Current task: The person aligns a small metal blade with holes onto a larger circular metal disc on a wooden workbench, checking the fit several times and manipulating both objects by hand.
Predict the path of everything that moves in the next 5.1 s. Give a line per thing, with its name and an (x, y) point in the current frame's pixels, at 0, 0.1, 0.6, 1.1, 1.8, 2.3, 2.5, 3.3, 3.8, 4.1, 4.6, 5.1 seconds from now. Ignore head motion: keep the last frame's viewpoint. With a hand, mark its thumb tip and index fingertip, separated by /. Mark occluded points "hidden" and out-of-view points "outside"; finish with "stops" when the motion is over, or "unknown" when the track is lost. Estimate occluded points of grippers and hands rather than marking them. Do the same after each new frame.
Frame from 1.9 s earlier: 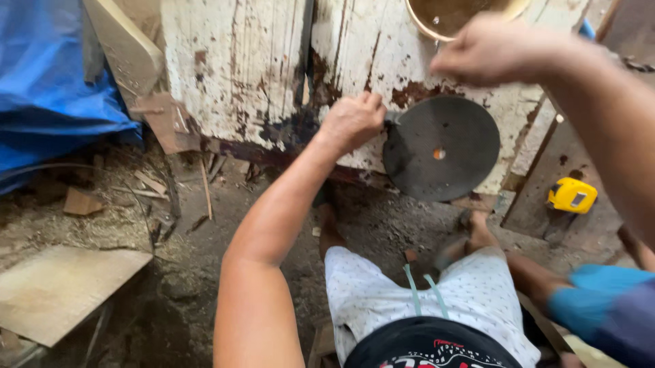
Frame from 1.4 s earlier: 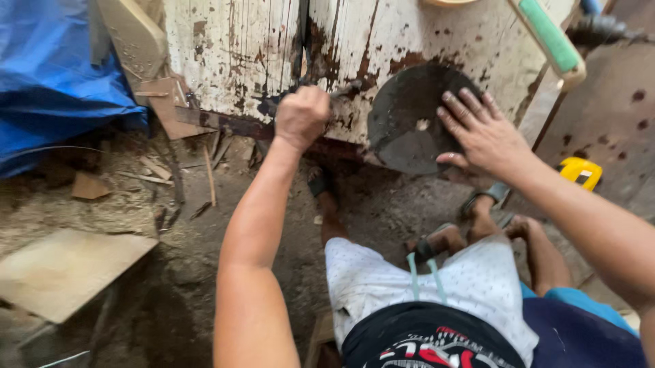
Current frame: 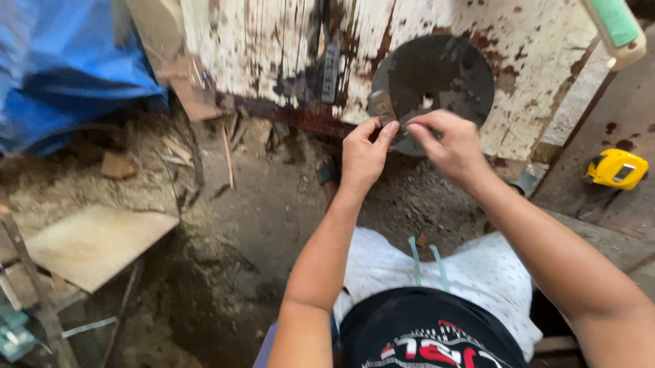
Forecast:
small slotted metal blade: (384, 108) (378, 113) (377, 100) (376, 101) (388, 88) (388, 97) (376, 113) (387, 85) (404, 66) (401, 61) (387, 98) (382, 97)
left hand: (395, 124)/(390, 121) (392, 117)/(381, 106) (386, 111)/(368, 83) (382, 111)/(370, 86) (391, 106)/(379, 79) (398, 97)/(384, 71) (391, 113)/(377, 89) (391, 112)/(376, 90) (405, 91)/(395, 70) (403, 89)/(387, 63) (401, 99)/(389, 73) (393, 110)/(377, 84)
right hand: (415, 129)/(417, 121) (444, 111)/(451, 93) (435, 113)/(451, 87) (433, 116)/(449, 88) (434, 123)/(448, 93) (438, 124)/(453, 93) (438, 117)/(454, 86) (441, 122)/(454, 94) (438, 120)/(453, 92) (436, 119)/(450, 92) (443, 115)/(458, 88) (444, 106)/(462, 77)

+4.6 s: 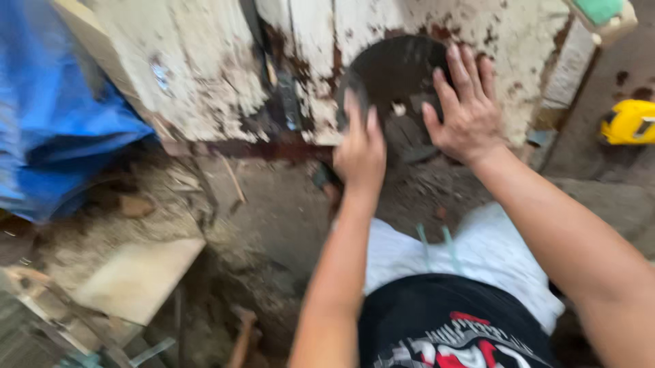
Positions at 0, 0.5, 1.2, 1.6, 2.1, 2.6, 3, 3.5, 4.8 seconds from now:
dark round abrasive disc: (400, 102) (400, 102) (400, 102) (400, 102) (415, 116) (521, 158) (425, 111) (433, 112) (440, 107)
small slotted metal blade: (357, 100) (350, 102) (370, 77) (358, 82) (345, 199) (352, 230) (338, 234) (344, 240) (347, 226)
left hand: (374, 97)/(353, 72) (366, 113)/(341, 90) (381, 93)/(359, 72) (369, 112)/(348, 89) (346, 199)/(332, 175) (356, 241)/(341, 215) (346, 242)/(341, 224) (352, 253)/(349, 239) (331, 223)/(336, 220)
right hand: (426, 103)/(437, 70) (424, 93)/(438, 57) (425, 110)/(437, 73) (421, 111)/(432, 76) (439, 112)/(476, 77) (562, 180)/(576, 154) (461, 147)/(454, 150) (477, 158)/(445, 114) (530, 72)/(528, 89)

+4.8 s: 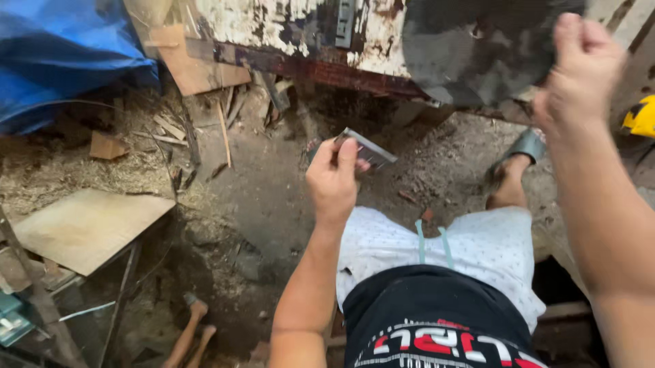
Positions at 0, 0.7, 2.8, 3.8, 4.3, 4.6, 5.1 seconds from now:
dark round abrasive disc: (483, 34) (447, 11) stops
small slotted metal blade: (365, 150) (449, 133) (494, 122) (440, 63) (441, 58) (446, 63) (442, 65)
left hand: (350, 141)/(354, 144) (415, 144)/(419, 133) outside (425, 75)/(426, 53) (430, 70)/(430, 48) (430, 71)/(430, 55) (428, 64)/(430, 42)
right hand: (570, 15)/(563, 33) (476, 138)/(467, 132) (504, 126)/(497, 108) (459, 69)/(450, 58) (456, 70)/(454, 61) (470, 72)/(465, 59) (456, 64)/(460, 57)

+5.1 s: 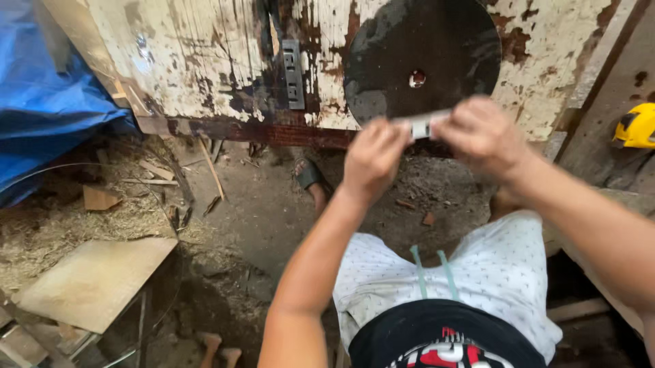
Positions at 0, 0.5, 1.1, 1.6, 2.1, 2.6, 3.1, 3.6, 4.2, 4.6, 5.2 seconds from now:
small slotted metal blade: (421, 127) (423, 127) (437, 128) (409, 101) (393, 58) (386, 45) (399, 83) (397, 80) (394, 82) (390, 63) (396, 107)
left hand: (405, 128)/(404, 107) (409, 137)/(412, 120) (426, 124)/(424, 103) (401, 114)/(399, 101) (378, 87)/(377, 80) (376, 60)/(372, 51) (384, 85)/(374, 65) (390, 100)/(383, 87) (388, 89)/(378, 72) (382, 87)/(374, 82) (401, 141)/(406, 133)
right hand: (436, 121)/(438, 116) (443, 135)/(438, 125) (464, 94)/(469, 92) (427, 111)/(427, 102) (418, 90)/(408, 90) (409, 89)/(407, 92) (425, 65)/(419, 66) (428, 99)/(421, 89) (417, 76)/(411, 70) (406, 70)/(413, 69) (412, 139)/(407, 129)

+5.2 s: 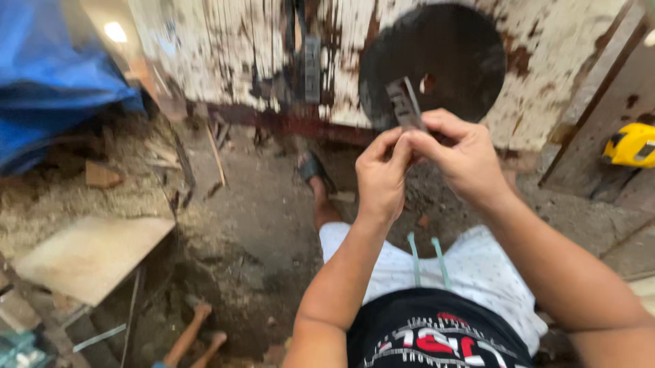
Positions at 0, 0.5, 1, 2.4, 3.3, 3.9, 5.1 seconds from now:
small slotted metal blade: (406, 106) (433, 182) (434, 173) (423, 123) (424, 125) (396, 89) (396, 93)
left hand: (409, 139)/(413, 132) (414, 185)/(415, 175) (404, 183)/(407, 168) (411, 136)/(412, 115) (413, 137)/(412, 120) (391, 105)/(382, 93) (389, 92)/(381, 77)
right hand: (420, 136)/(415, 128) (455, 185)/(447, 174) (463, 178)/(455, 163) (440, 132)/(431, 119) (442, 133)/(434, 124) (421, 100)/(409, 97) (409, 79)/(403, 77)

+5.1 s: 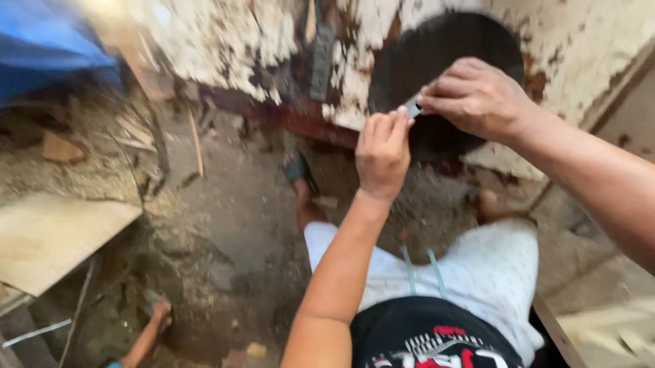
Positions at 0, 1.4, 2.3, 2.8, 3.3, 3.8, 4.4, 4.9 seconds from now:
small slotted metal blade: (413, 106) (416, 86) (414, 85) (415, 84) (414, 87) (418, 103) (415, 99) (423, 96)
left hand: (406, 105)/(401, 89) (409, 84)/(405, 69) (410, 97)/(404, 82) (411, 98)/(406, 82) (414, 99)/(408, 86) (413, 107)/(414, 94) (406, 89)/(406, 69) (419, 100)/(417, 84)
right hand: (428, 95)/(422, 91) (437, 89)/(428, 84) (431, 87)/(423, 79) (435, 86)/(424, 80) (436, 90)/(428, 84) (436, 93)/(426, 95) (439, 79)/(440, 81) (445, 86)/(437, 88)

